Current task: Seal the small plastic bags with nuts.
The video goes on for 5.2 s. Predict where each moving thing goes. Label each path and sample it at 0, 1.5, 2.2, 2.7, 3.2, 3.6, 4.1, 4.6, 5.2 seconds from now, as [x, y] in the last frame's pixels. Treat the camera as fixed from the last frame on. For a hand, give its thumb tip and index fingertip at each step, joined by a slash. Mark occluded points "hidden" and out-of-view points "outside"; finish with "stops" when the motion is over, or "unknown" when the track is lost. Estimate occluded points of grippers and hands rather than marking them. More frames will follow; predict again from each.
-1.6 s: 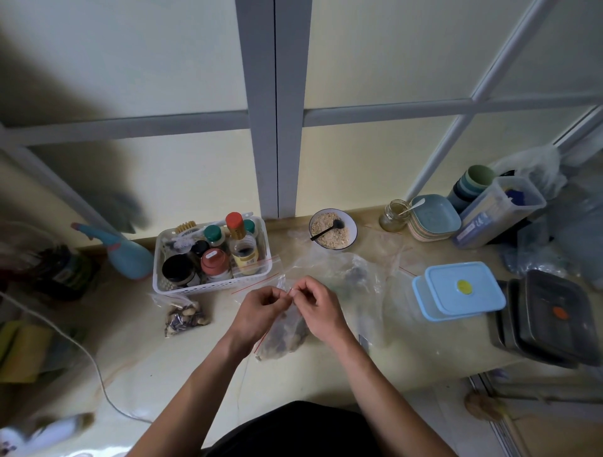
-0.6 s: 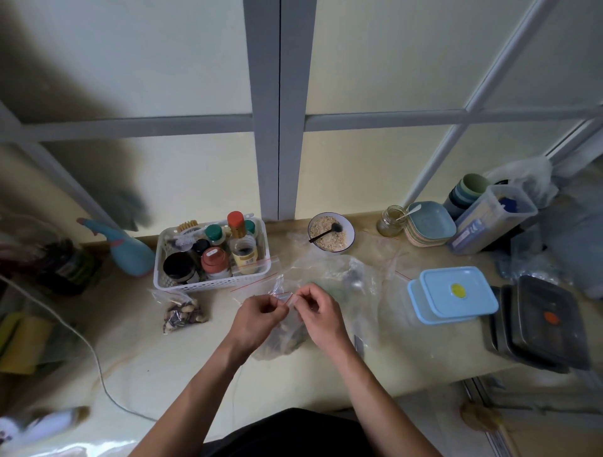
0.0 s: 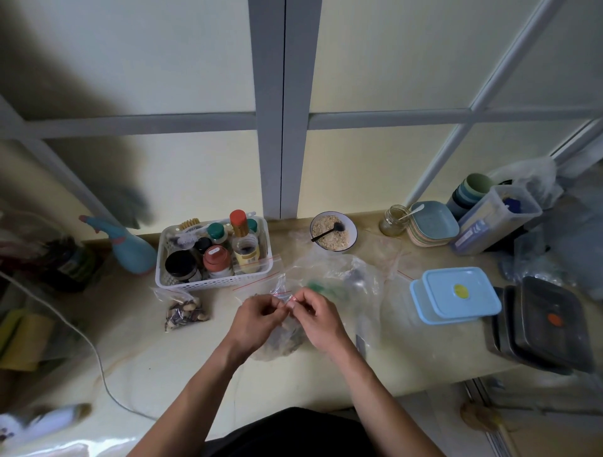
left hand: [289, 307]/[286, 318] [285, 309]/[282, 318] [285, 310]/[285, 317] [281, 310]/[279, 314] [283, 312]/[286, 314] [283, 310]/[286, 312] [286, 312]/[291, 316] [285, 321]/[290, 323] [285, 320]/[288, 322]
right hand: [291, 303]/[295, 311] [290, 300]/[293, 308] [293, 301]/[292, 308] [299, 308]/[301, 313] [297, 309]/[299, 312] [298, 308]/[300, 313] [293, 312]/[297, 317] [294, 321]/[295, 323] [300, 315]/[304, 321]

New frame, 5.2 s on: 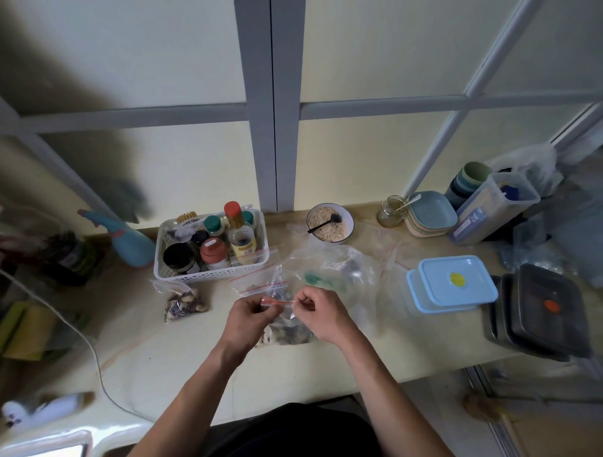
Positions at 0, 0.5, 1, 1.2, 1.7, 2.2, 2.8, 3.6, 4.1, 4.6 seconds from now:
small zip bag of mixed nuts: [285, 324] [292, 326] [289, 332] [287, 335] [273, 338] [248, 337] [222, 290] [226, 285] stops
small zip bag of mixed nuts: [182, 302] [182, 302] [182, 302] [182, 302] [182, 302] [182, 302] [182, 291] [183, 297] [198, 287] [242, 291]
left hand: [280, 309]/[282, 311] [283, 307]/[284, 307] [277, 317]/[278, 313] [272, 316]/[278, 314] [264, 315]/[268, 318] [236, 313]/[234, 314] [169, 294]/[167, 272] [170, 296]/[173, 291] [188, 271]/[187, 273] [209, 253]/[221, 275]
right hand: [294, 304]/[298, 310] [294, 303]/[298, 308] [286, 313]/[290, 315] [286, 312]/[290, 318] [269, 315]/[275, 320] [236, 310]/[254, 318] [235, 277]/[234, 278] [252, 275]/[251, 270] [235, 285]/[221, 269] [242, 269]/[239, 287]

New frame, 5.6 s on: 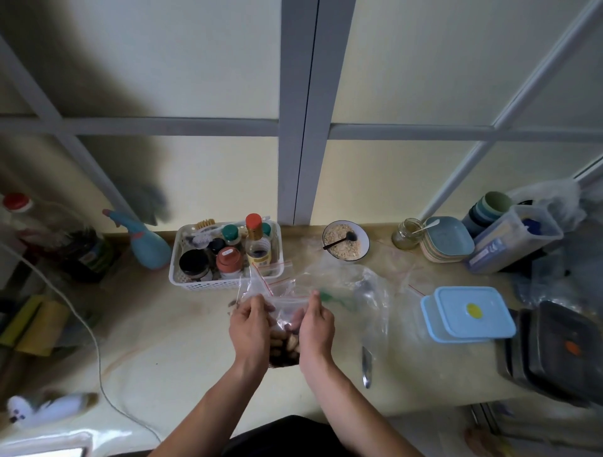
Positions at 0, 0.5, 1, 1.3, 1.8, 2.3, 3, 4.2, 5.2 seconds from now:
small zip bag of mixed nuts: [284, 333] [284, 336] [299, 357] [298, 356] [298, 352] [301, 350] [293, 345] [294, 348] [291, 344]
left hand: [262, 300]/[273, 311] [261, 308]/[275, 312] [286, 300]/[287, 326] [283, 306]/[283, 328] [290, 310]/[292, 325] [293, 310]/[294, 322] [289, 306]/[285, 322] [287, 316]/[283, 332] [287, 317]/[277, 335]
right hand: [318, 291]/[294, 321] [316, 290]/[295, 319] [300, 299]/[296, 339] [299, 299]/[296, 335] [301, 297]/[296, 315] [297, 303]/[295, 310] [293, 303]/[291, 311] [295, 312]/[297, 318] [294, 310]/[298, 322]

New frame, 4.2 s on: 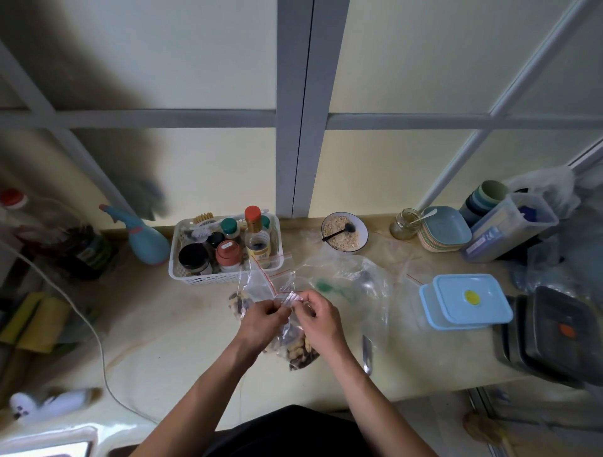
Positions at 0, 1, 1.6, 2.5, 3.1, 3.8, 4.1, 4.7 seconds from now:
small zip bag of mixed nuts: [297, 337] [293, 334] [296, 334] [296, 340] [300, 342] [294, 352] [292, 350] [285, 337]
left hand: [289, 307]/[285, 323] [288, 307]/[279, 325] [283, 315]/[277, 330] [281, 329]/[275, 344] [281, 332]/[280, 339] [285, 322]/[280, 335] [282, 317]/[277, 328] [277, 307]/[273, 316]
right hand: [296, 303]/[298, 308] [295, 301]/[300, 312] [300, 300]/[304, 313] [304, 307]/[303, 315] [310, 310]/[310, 318] [286, 320]/[288, 326] [285, 314]/[284, 317] [305, 293]/[292, 315]

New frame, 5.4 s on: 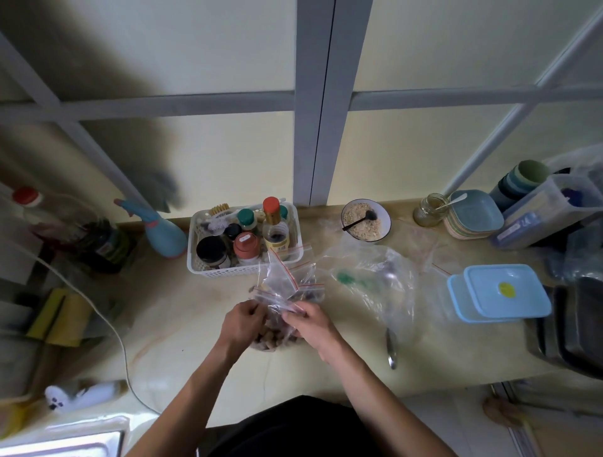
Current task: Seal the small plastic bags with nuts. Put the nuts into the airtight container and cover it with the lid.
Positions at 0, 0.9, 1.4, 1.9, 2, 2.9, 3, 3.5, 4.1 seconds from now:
small zip bag of mixed nuts: [272, 323] [268, 296] [279, 291] [274, 286] stops
blue lid with yellow valve: [507, 290] [507, 290] [507, 290] [507, 290] [507, 290] [461, 259] [427, 263] [220, 364] [202, 356]
clear plastic container base: [497, 300] [497, 300] [497, 300] [497, 300] [497, 300] [459, 269] [426, 273] [226, 370] [208, 363]
closed container with plain blue lid: [481, 299] [481, 299] [481, 299] [481, 299] [481, 299] [452, 276] [419, 280] [230, 371] [213, 364]
left hand: [263, 306]/[267, 321] [261, 294]/[252, 271] [282, 302]/[272, 277] [473, 301]/[444, 287] [500, 294]/[443, 286] [425, 254]/[432, 259] [391, 259]/[395, 265] [181, 366]/[193, 365] [216, 362]/[180, 311]
right hand: [281, 315]/[280, 312] [271, 295]/[267, 301] [321, 289]/[317, 293] [518, 267]/[512, 263] [534, 263]/[534, 254] [485, 221]/[482, 226] [450, 223]/[446, 228] [239, 335]/[247, 331] [225, 337]/[240, 325]

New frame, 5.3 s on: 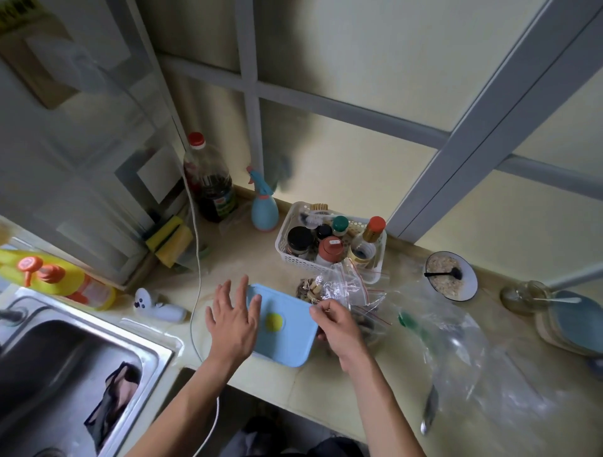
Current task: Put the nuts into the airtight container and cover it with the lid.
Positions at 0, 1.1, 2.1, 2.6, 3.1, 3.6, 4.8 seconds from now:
small zip bag of mixed nuts: [339, 290] [339, 290] [339, 290] [339, 290] [336, 300] [351, 346] [350, 398]
blue lid with yellow valve: [275, 323] [369, 351] [410, 335] stops
clear plastic container base: [277, 333] [357, 410] [349, 392] stops
left hand: [257, 294]/[244, 276] [320, 401]/[323, 377] [319, 377]/[313, 363] [317, 360]/[319, 345] [298, 327]/[313, 322] [343, 320]/[337, 310] [352, 410]/[343, 379]
right hand: [310, 310]/[314, 317] [404, 344]/[404, 347] [425, 356]/[454, 345] [349, 319]/[347, 327] [335, 303]/[335, 311] [373, 325]/[360, 326] [366, 386]/[363, 388]

